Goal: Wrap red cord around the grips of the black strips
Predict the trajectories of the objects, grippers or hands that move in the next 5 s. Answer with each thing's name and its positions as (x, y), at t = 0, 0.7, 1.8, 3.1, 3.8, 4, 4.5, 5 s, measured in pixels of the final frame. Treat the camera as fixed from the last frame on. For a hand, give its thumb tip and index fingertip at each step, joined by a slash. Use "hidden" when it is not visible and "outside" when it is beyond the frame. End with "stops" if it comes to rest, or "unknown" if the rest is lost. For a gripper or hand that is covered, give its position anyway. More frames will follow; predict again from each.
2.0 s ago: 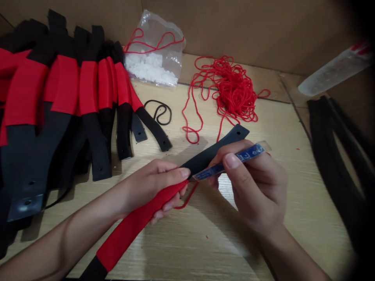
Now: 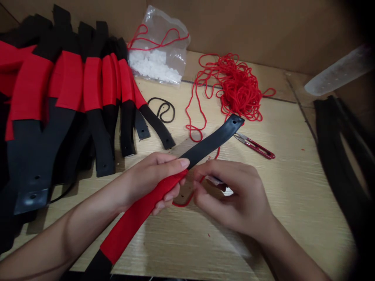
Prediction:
black strip with red-wrapped grip: (158, 193) (158, 192) (156, 191) (153, 190) (150, 191) (148, 190) (147, 195) (145, 196)
blue pen-shaped tool: (216, 183) (215, 179) (210, 191) (207, 161) stops
red-handled thread snips: (256, 146) (256, 146) (256, 146) (256, 146) (271, 145) hidden hidden hidden
left hand: (196, 162)/(181, 183) (196, 161)/(182, 181) (188, 155)/(179, 179) (189, 153)/(178, 177) (186, 152)/(176, 177) (184, 148)/(177, 178) (184, 148)/(178, 182) (183, 148)/(179, 182)
right hand: (198, 184)/(194, 188) (192, 178)/(193, 177) (198, 198)/(196, 201) (234, 148)/(225, 142) (251, 145)/(252, 147) (241, 167)/(236, 153) (214, 176)/(202, 165) (211, 174)/(206, 165)

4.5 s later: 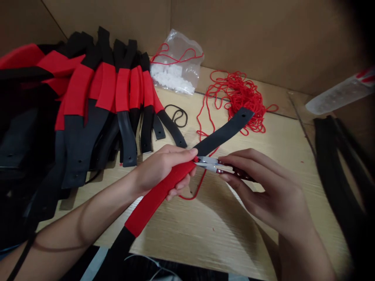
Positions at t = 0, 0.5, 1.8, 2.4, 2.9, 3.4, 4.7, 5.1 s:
black strip with red-wrapped grip: (168, 183) (166, 185) (167, 191) (169, 186) (168, 187) (168, 186) (165, 190) (165, 190)
red-handled thread snips: (227, 169) (225, 168) (226, 180) (232, 178) (244, 178) (235, 172) (224, 172) (221, 172)
left hand: (200, 148)/(194, 175) (199, 148)/(195, 175) (212, 162)/(201, 176) (196, 145)/(196, 177) (199, 150)/(195, 176) (197, 151)/(196, 176) (199, 157)/(198, 182) (198, 154)/(198, 180)
right hand: (224, 173)/(216, 163) (221, 171)/(218, 163) (208, 178)/(201, 172) (210, 180)/(210, 185) (220, 181)/(224, 184) (222, 176)/(222, 171) (220, 178)/(215, 171) (217, 177)/(214, 169)

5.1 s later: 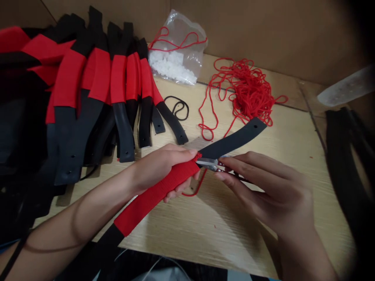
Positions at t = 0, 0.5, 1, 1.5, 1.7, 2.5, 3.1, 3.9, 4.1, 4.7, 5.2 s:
black strip with red-wrapped grip: (164, 187) (163, 187) (163, 187) (162, 187) (163, 187) (165, 197) (188, 184) (178, 205) (179, 208) (181, 209) (182, 207)
red-handled thread snips: (227, 169) (226, 168) (221, 167) (224, 163) (234, 152) (291, 142) (223, 180) (233, 171) (239, 175) (250, 173) (252, 167)
left hand: (200, 149)/(199, 176) (198, 147)/(200, 176) (197, 146)/(198, 175) (195, 148)/(197, 175) (197, 151)/(196, 175) (207, 158)/(201, 186) (202, 178)/(191, 198) (218, 168)/(212, 183) (219, 173)/(212, 184) (219, 168)/(207, 211) (218, 170)/(206, 198)
right hand: (220, 173)/(217, 164) (215, 171)/(215, 166) (212, 169)/(209, 167) (220, 164)/(214, 169) (228, 164)/(222, 162) (262, 140)/(263, 129) (209, 180)/(199, 169) (208, 181)/(216, 178) (211, 189)/(220, 180) (215, 186)/(225, 174) (219, 183)/(227, 169)

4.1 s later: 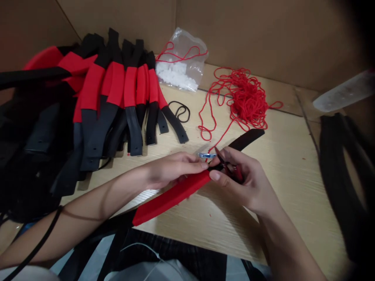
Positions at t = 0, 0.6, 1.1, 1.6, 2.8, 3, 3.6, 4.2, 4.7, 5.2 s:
black strip with red-wrapped grip: (179, 192) (180, 194) (182, 193) (182, 194) (177, 184) (176, 183) (173, 180) (168, 183) (168, 184) (168, 186)
red-handled thread snips: (227, 165) hidden hidden (245, 155) (259, 157) (255, 158) hidden (249, 169) (235, 176) (232, 179)
left hand: (213, 166)/(207, 175) (213, 162)/(202, 195) (212, 164)/(202, 187) (214, 164)/(204, 186) (206, 151)/(198, 161) (206, 152)/(196, 159) (204, 150)/(192, 155) (203, 157)/(195, 159) (203, 162)/(193, 163) (204, 165)/(195, 167)
right hand: (204, 176)/(213, 170) (208, 175)/(217, 166) (210, 171)/(218, 162) (213, 171)/(213, 163) (224, 172)/(224, 173) (223, 175)/(225, 177) (220, 165)/(223, 168) (222, 173)/(220, 172) (213, 172)/(214, 171) (213, 174)/(215, 175)

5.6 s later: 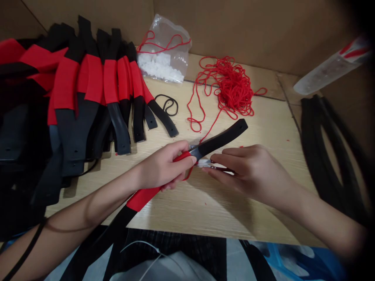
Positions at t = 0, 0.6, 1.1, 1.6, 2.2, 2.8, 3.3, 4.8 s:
black strip with red-wrapped grip: (161, 183) (160, 180) (155, 164) (156, 163) (155, 162) (156, 165) (154, 167) (156, 169)
blue pen-shaped tool: (206, 147) (206, 147) (206, 147) (206, 147) (206, 147) (206, 147) (206, 147) (233, 121)
red-handled thread snips: (219, 167) (243, 157) (250, 142) (249, 151) (249, 151) (249, 151) (245, 145) hidden
left hand: (197, 159)/(186, 163) (195, 154)/(185, 158) (186, 137)/(179, 140) (186, 135)/(177, 139) (182, 132)/(176, 135) (185, 135)/(178, 137) (188, 140)/(178, 141) (188, 140)/(184, 139)
right hand: (207, 166)/(208, 167) (228, 156)/(232, 158) (235, 140)/(241, 142) (228, 140)/(234, 141) (189, 168)/(194, 171) (238, 140)/(237, 141) (235, 142)/(236, 144) (225, 121)/(232, 116)

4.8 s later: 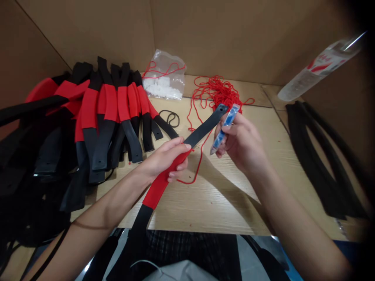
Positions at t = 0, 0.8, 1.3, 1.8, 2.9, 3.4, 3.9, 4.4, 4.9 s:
black strip with red-wrapped grip: (166, 173) (178, 177) (177, 178) (177, 178) (173, 180) (174, 177) stops
blue pen-shaped tool: (225, 129) (222, 138) (222, 140) (219, 142) (229, 141) (235, 149) (234, 148) (225, 144) (215, 144)
left hand: (191, 146)/(188, 146) (198, 156)/(200, 158) (198, 156)/(199, 157) (198, 155)/(198, 158) (192, 153)/(189, 150) (191, 153)/(190, 155) (193, 154)/(191, 157) stops
right hand: (219, 129)/(224, 125) (216, 136)/(215, 140) (219, 139)/(215, 143) (216, 142)/(213, 142) (223, 140)/(220, 145) (221, 150)/(214, 150) (221, 150)/(214, 149) (217, 146)/(214, 150) (211, 142)/(212, 145)

